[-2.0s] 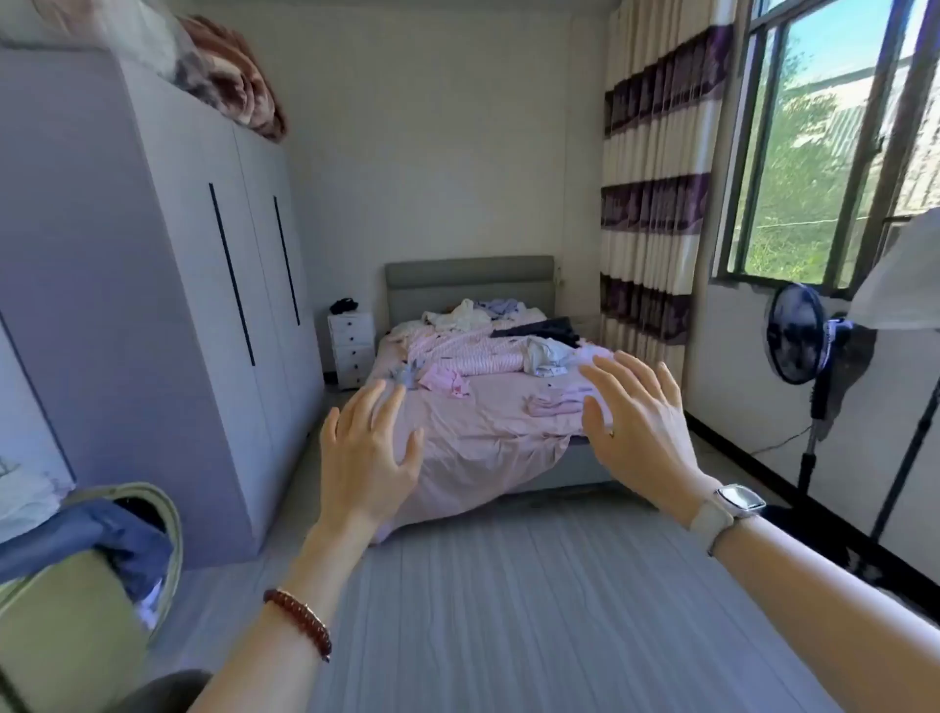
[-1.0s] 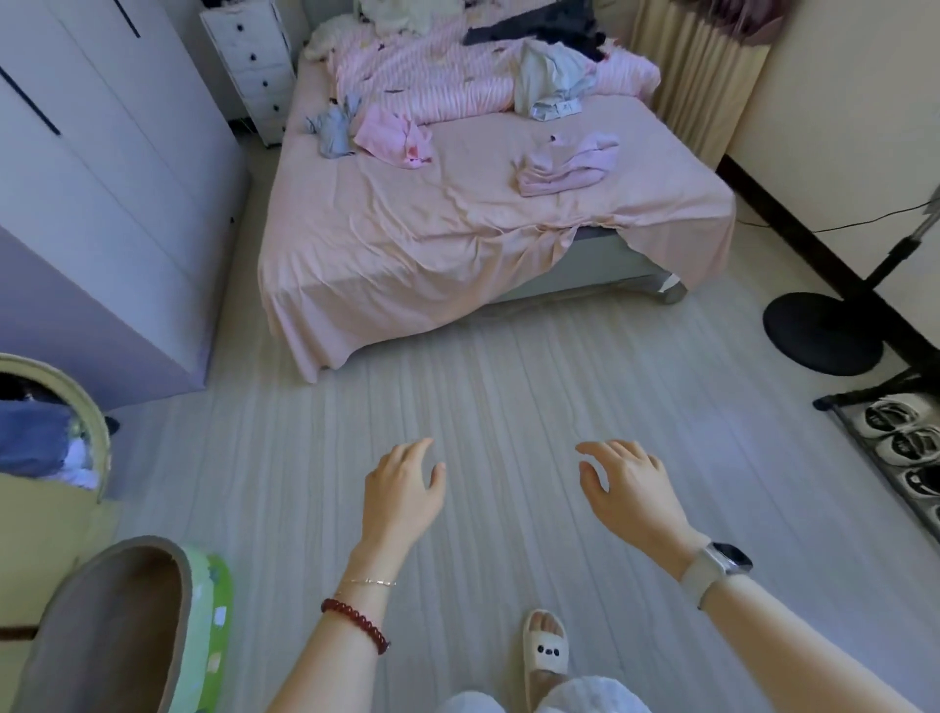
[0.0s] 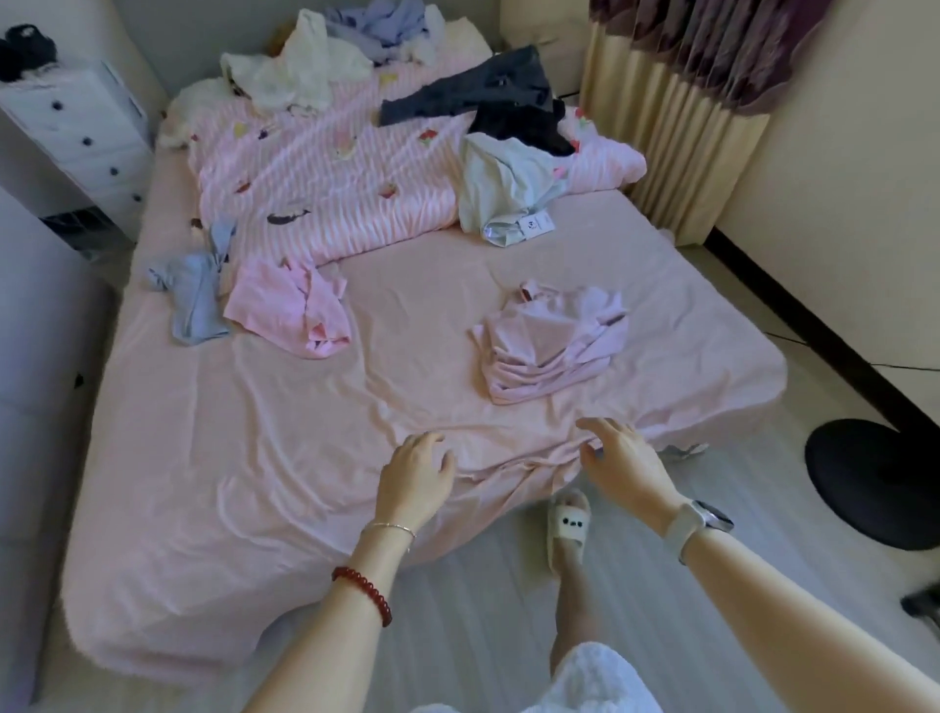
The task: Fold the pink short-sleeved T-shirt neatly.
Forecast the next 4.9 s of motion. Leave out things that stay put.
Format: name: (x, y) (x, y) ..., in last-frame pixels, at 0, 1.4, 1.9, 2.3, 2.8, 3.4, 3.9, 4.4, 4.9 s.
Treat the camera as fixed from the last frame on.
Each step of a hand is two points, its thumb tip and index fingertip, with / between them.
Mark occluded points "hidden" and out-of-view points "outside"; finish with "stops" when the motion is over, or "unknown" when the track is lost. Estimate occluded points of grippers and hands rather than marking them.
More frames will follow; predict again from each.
pale pink printed T-shirt: (551, 341) (554, 347) (506, 110) (503, 201) (512, 31) outside (510, 124) (514, 301) (516, 299)
left hand: (446, 451)/(441, 434) (545, 314)/(541, 310) (483, 128)/(490, 113) (480, 166)/(476, 174) outside outside (457, 89)/(458, 96) (477, 350)/(479, 356) (474, 262)/(475, 260)
right hand: (586, 444)/(576, 417) (579, 302)/(574, 294) (546, 118)/(539, 119) (542, 154)/(533, 158) outside outside (568, 78)/(559, 82) (572, 346)/(567, 349) (535, 255)/(530, 250)

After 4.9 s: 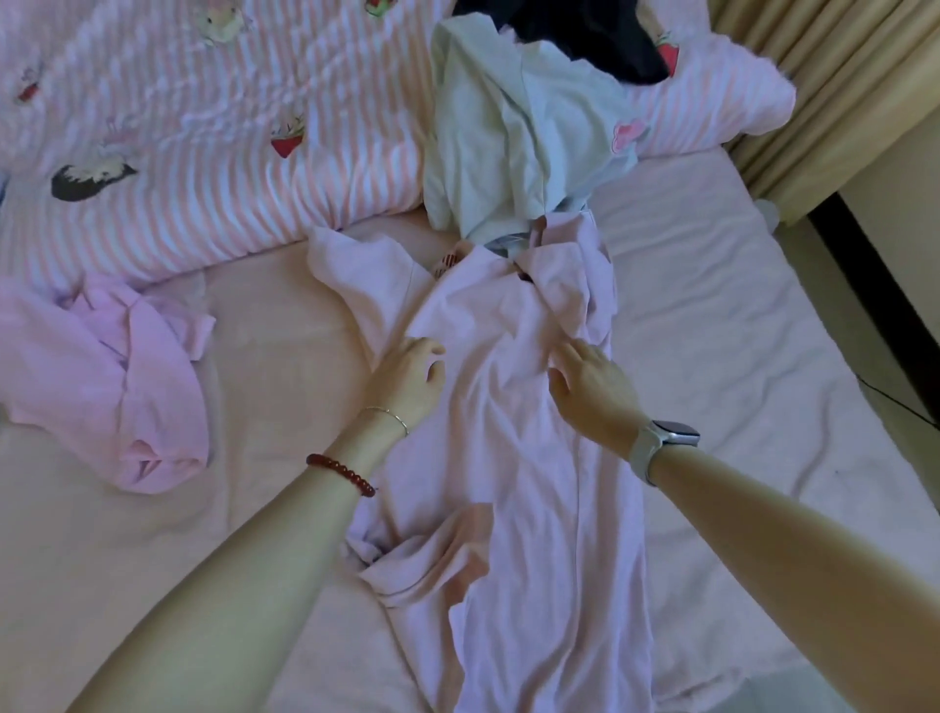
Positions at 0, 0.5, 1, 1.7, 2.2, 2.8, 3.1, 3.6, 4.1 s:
pale pink printed T-shirt: (507, 456) (514, 417) (507, 423) (527, 497) (526, 528) (486, 636) (442, 698) outside hidden
left hand: (431, 360)/(437, 345) (466, 372)/(474, 377) (467, 296)/(453, 281) (462, 449)/(454, 450) (415, 462)/(401, 466) (328, 442)/(324, 438) (218, 401)/(125, 419) (326, 691)/(294, 645) unknown
right hand: (557, 364)/(548, 338) (584, 338)/(578, 320) (536, 310)/(533, 274) (575, 443)/(577, 433) (555, 446)/(551, 453) (471, 454)/(445, 410) (306, 379)/(245, 302) unknown

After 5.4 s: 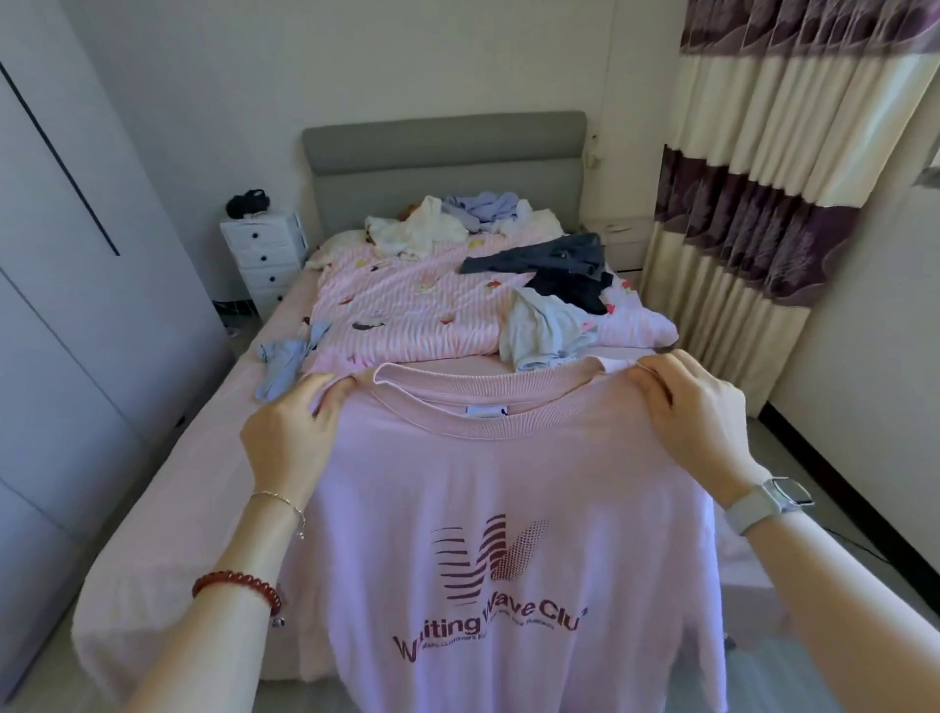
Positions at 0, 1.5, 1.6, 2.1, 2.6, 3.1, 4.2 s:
pale pink printed T-shirt: (514, 551) (484, 441) (487, 437) (486, 416) (487, 408) (508, 402) (549, 411)
left hand: (348, 375)/(338, 381) (479, 447)/(476, 435) (480, 444)/(476, 432) (548, 408)/(534, 401) (507, 394)/(513, 390) (529, 384)/(518, 376) (612, 375)/(609, 377)
right hand: (642, 367)/(641, 375) (556, 430)/(551, 437) (553, 426)/(546, 429) (573, 415)/(570, 406) (537, 403)/(535, 406) (600, 391)/(601, 388) (631, 422)/(634, 430)

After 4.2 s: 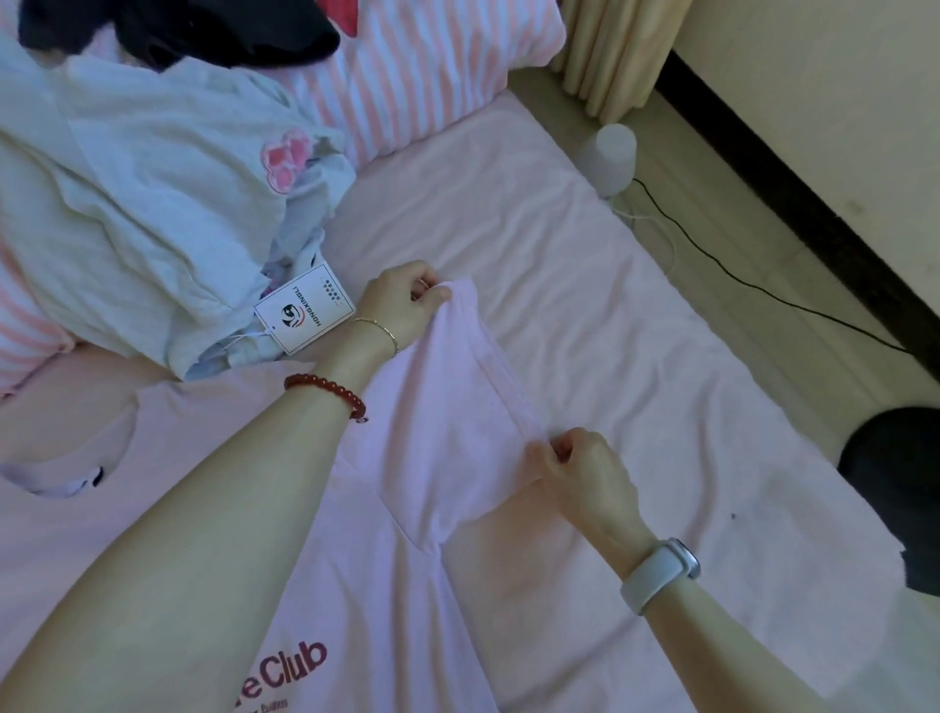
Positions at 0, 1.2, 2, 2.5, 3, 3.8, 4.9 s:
pale pink printed T-shirt: (316, 573) (193, 680) (165, 694) (190, 680) (185, 664) (205, 621) outside
left hand: (444, 288)/(439, 293) (121, 517)/(221, 498) (241, 573)/(211, 530) (292, 491)/(277, 441) (286, 434)/(278, 386) (323, 347)/(323, 341) outside
right hand: (537, 438)/(549, 455) (269, 582)/(247, 556) (331, 566)/(321, 506) (406, 590)/(395, 554) (370, 590)/(372, 549) (357, 546)/(367, 492) outside

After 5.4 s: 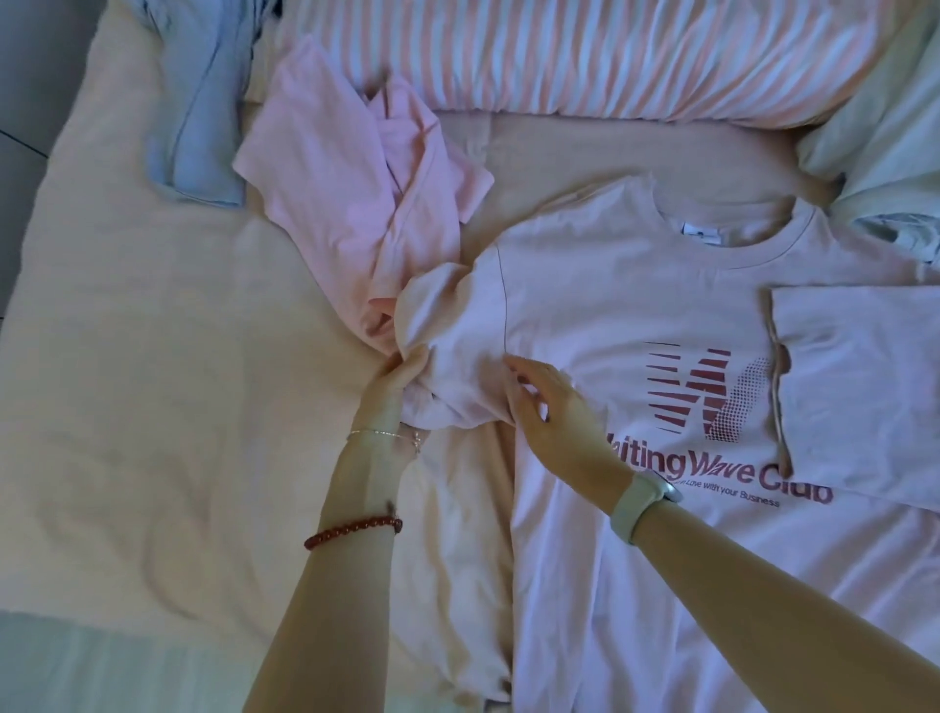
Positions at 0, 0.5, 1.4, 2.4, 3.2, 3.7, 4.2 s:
pale pink printed T-shirt: (698, 448) (703, 461) (713, 523) (718, 544) (783, 581) (724, 537) (735, 561)
left hand: (429, 343)/(440, 337) (442, 451)/(412, 435) outside outside outside (536, 708)/(520, 699) (421, 626)/(424, 612)
right hand: (517, 385)/(503, 356) (565, 496)/(548, 452) outside outside outside outside/(691, 701) (570, 656)/(568, 588)

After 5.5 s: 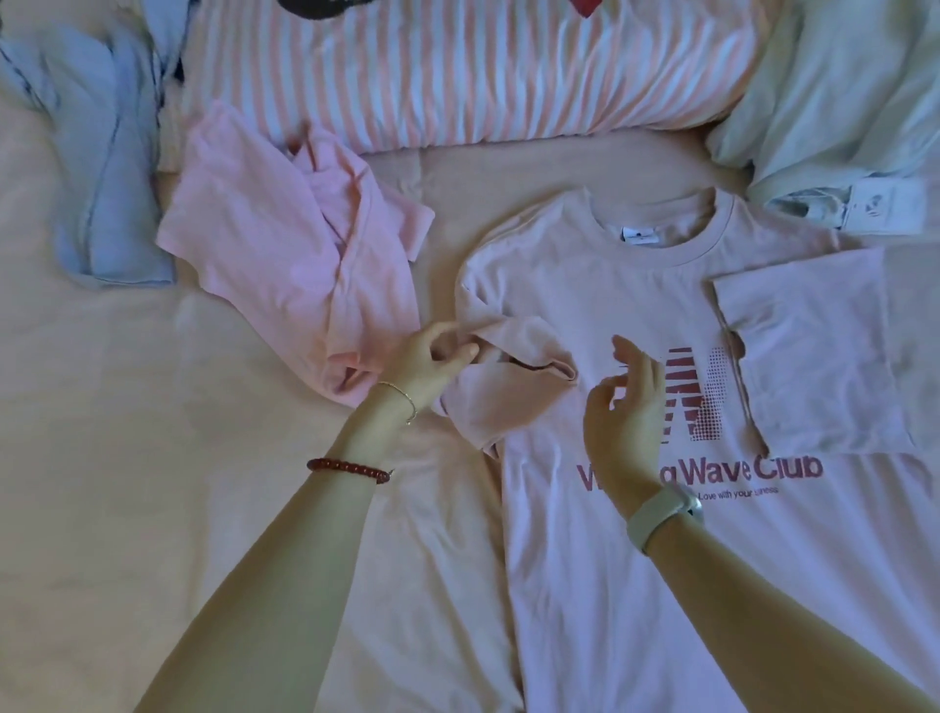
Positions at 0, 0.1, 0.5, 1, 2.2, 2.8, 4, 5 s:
pale pink printed T-shirt: (690, 456) (689, 458) (690, 465) (674, 463) (607, 441) (603, 437) (692, 461) (685, 452)
left hand: (474, 349)/(466, 326) (463, 336)/(457, 329) (425, 295)/(430, 311) (295, 389)/(279, 381) (318, 507)/(321, 512) (318, 487)/(316, 501) (469, 351)/(468, 333) (505, 264)/(494, 273)
right hand: (611, 382)/(615, 338) (538, 411)/(524, 358) (490, 432)/(481, 378) (470, 484)/(458, 427) (302, 353)/(273, 346) (279, 314)/(266, 307) (607, 389)/(587, 410) (623, 434)/(619, 436)

